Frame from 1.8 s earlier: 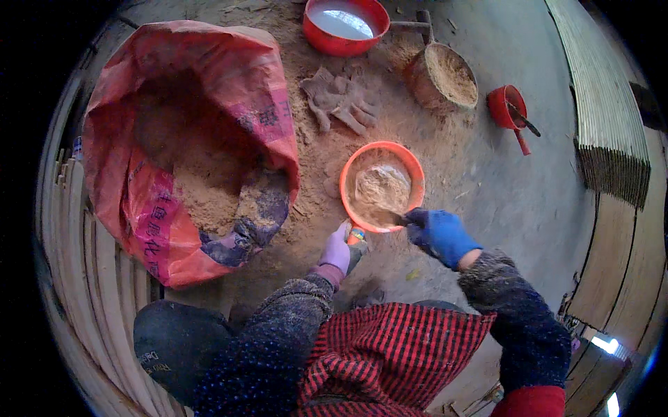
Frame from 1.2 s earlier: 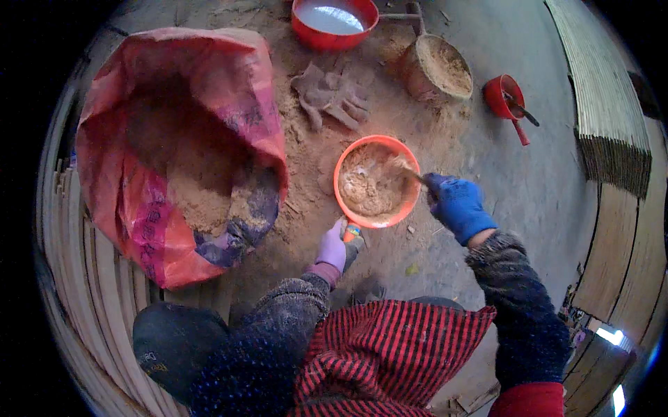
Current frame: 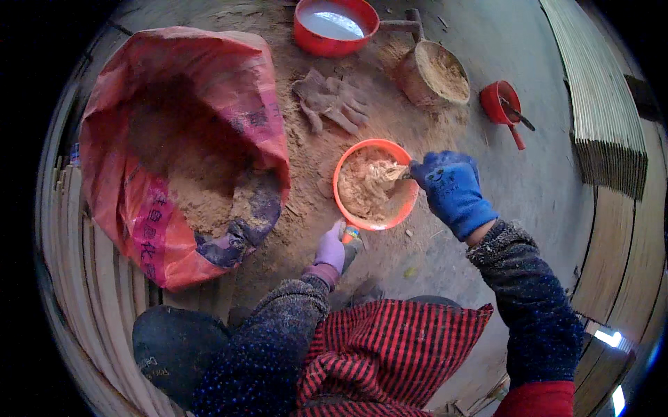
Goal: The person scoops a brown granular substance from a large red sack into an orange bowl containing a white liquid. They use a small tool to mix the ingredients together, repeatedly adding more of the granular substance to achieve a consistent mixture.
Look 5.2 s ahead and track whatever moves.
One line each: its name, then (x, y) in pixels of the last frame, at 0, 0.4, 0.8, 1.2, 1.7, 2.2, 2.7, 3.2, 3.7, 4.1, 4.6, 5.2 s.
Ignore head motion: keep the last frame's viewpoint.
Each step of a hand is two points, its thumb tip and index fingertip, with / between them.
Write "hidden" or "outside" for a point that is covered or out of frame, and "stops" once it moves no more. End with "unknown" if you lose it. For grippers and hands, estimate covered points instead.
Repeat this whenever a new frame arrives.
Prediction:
small metal putty knife: (405, 172) (399, 155) (389, 213) (386, 202) (386, 216) (395, 200) (378, 209) (416, 166) (381, 219) (392, 196) stops
left hand: (355, 242)/(348, 221) (356, 239)/(349, 221) (359, 239)/(352, 219) (359, 241)/(353, 221) (356, 239)/(350, 221) (356, 242)/(350, 224) (357, 237)/(352, 224) (359, 241)/(355, 224) (360, 242)/(349, 224) (366, 240)/(359, 226) (200, 130)/(193, 116) (223, 166)/(223, 143)
right hand: (425, 178)/(419, 176) (417, 162)/(414, 158) (398, 217)/(396, 223) (399, 206)/(396, 208) (395, 220)/(395, 220) (412, 208)/(410, 204) (398, 204)/(400, 202) (432, 187)/(429, 176) (393, 233)/(381, 220) (394, 208)/(394, 212) (409, 200)/(411, 201) (405, 206)/(407, 206)

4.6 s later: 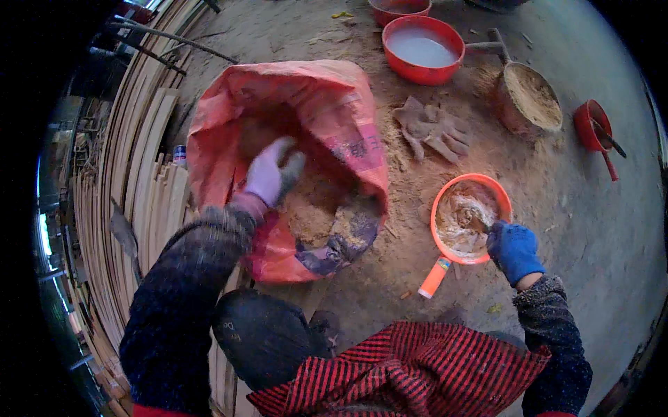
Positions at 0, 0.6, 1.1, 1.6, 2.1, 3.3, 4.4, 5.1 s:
small metal putty knife: (483, 226) (480, 230) (472, 231) (478, 235) (480, 242) (480, 239) (478, 236) (500, 227)
left hand: (300, 157)/(293, 143) (323, 188)/(323, 167) (289, 187)/(290, 174) (438, 219)/(452, 197) (482, 214)/(484, 200) (446, 269)/(440, 248) (444, 273)/(442, 254) (451, 269)/(449, 253)
right hand: (495, 235)/(497, 236) (491, 241)/(494, 241) (485, 244)/(487, 242) (489, 250)/(491, 247) (489, 257)/(490, 251) (491, 254)/(491, 251) (489, 255)/(488, 247) (506, 242)/(508, 238)

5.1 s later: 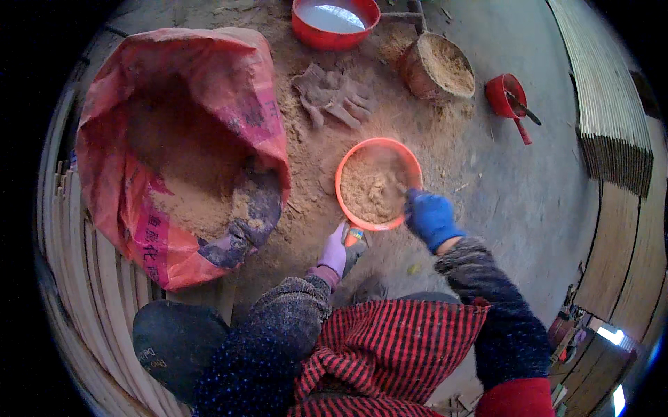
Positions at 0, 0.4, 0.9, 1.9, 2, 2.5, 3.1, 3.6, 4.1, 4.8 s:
orange plastic bowl with handle: (379, 185) (369, 185) (367, 183) (362, 184) (365, 185) (371, 182) (365, 184) (366, 182) (371, 181) (364, 182)
small metal putty knife: (404, 190) (405, 183) (402, 211) (389, 202) (390, 195) (381, 217) (385, 189) (380, 157) (393, 201) (390, 182)
right hand: (412, 204)/(413, 200) (419, 198)/(421, 196) (412, 214)/(406, 222) (398, 204)/(401, 210) (397, 206)/(395, 203) (390, 228)/(393, 225) (405, 198)/(400, 192) (395, 166)/(392, 161) (400, 205)/(404, 216) (399, 189)/(396, 199)

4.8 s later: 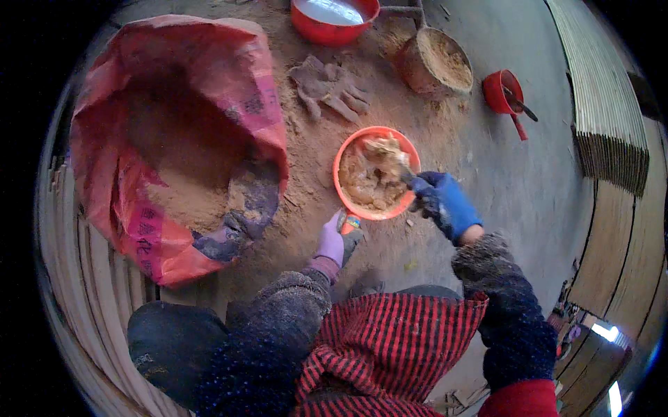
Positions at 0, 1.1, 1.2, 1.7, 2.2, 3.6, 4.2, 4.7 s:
small metal putty knife: (406, 174) (384, 202) (404, 189) (415, 185) (413, 199) (407, 169) (383, 185) (404, 171)
right hand: (414, 181)/(411, 191) (398, 211)/(399, 208) (424, 200)/(424, 197) (423, 192)/(423, 193) (414, 215)/(416, 211) (407, 191)/(410, 181) (396, 185)/(399, 186) (422, 183)/(427, 182)

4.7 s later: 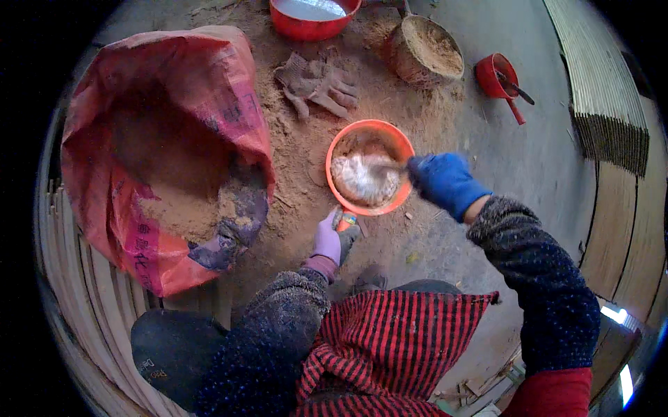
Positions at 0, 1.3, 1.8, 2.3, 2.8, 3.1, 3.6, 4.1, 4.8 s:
small metal putty knife: (397, 167) (394, 178) (395, 201) (392, 171) (399, 169) (401, 179) (394, 181) stops
left hand: (356, 230)/(350, 211) (364, 227)/(356, 208) (356, 230)/(349, 210) (357, 227)/(351, 211) (352, 230)/(342, 209) (237, 183)/(241, 163) (217, 166)/(222, 138) (199, 201)/(218, 165) (331, 159)/(332, 134)
right hand: (416, 178)/(421, 176) (405, 190)/(402, 191) (406, 201)/(412, 205) (392, 177)/(396, 177) (413, 179)/(414, 179) (414, 189)/(416, 188) (408, 193)/(409, 191) stops

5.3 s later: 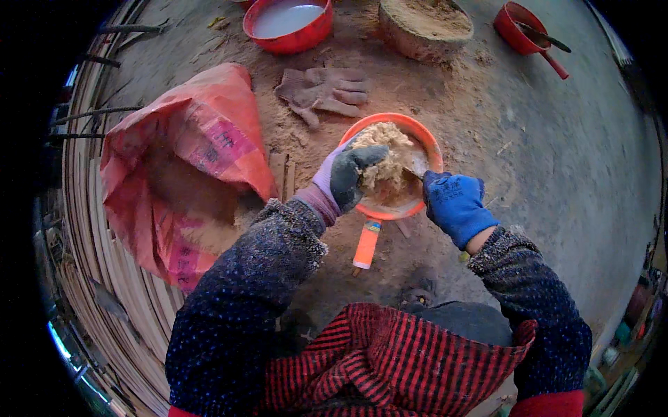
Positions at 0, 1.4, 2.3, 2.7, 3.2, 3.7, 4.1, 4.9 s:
orange plastic bowl with handle: (392, 169) (392, 169) (376, 169) (396, 166) (397, 166) (393, 165) (397, 165) (401, 162)
small metal putty knife: (416, 173) (406, 169) (401, 171) (425, 170) (407, 175) (427, 159) (422, 172) (414, 203)
left hand: (382, 166)/(393, 144) (197, 209)/(194, 175) (380, 241)/(375, 227) (396, 241)/(390, 225) (401, 237)/(392, 222) (396, 238)/(388, 223) (399, 240)/(391, 224) (401, 235)/(392, 221)
right hand: (436, 193)/(435, 187) (430, 186)/(430, 180) (412, 188)/(420, 191) (435, 181)/(439, 179) (421, 189)/(428, 189) (449, 168)/(455, 164) (444, 183)/(444, 180) (424, 212)/(429, 217)

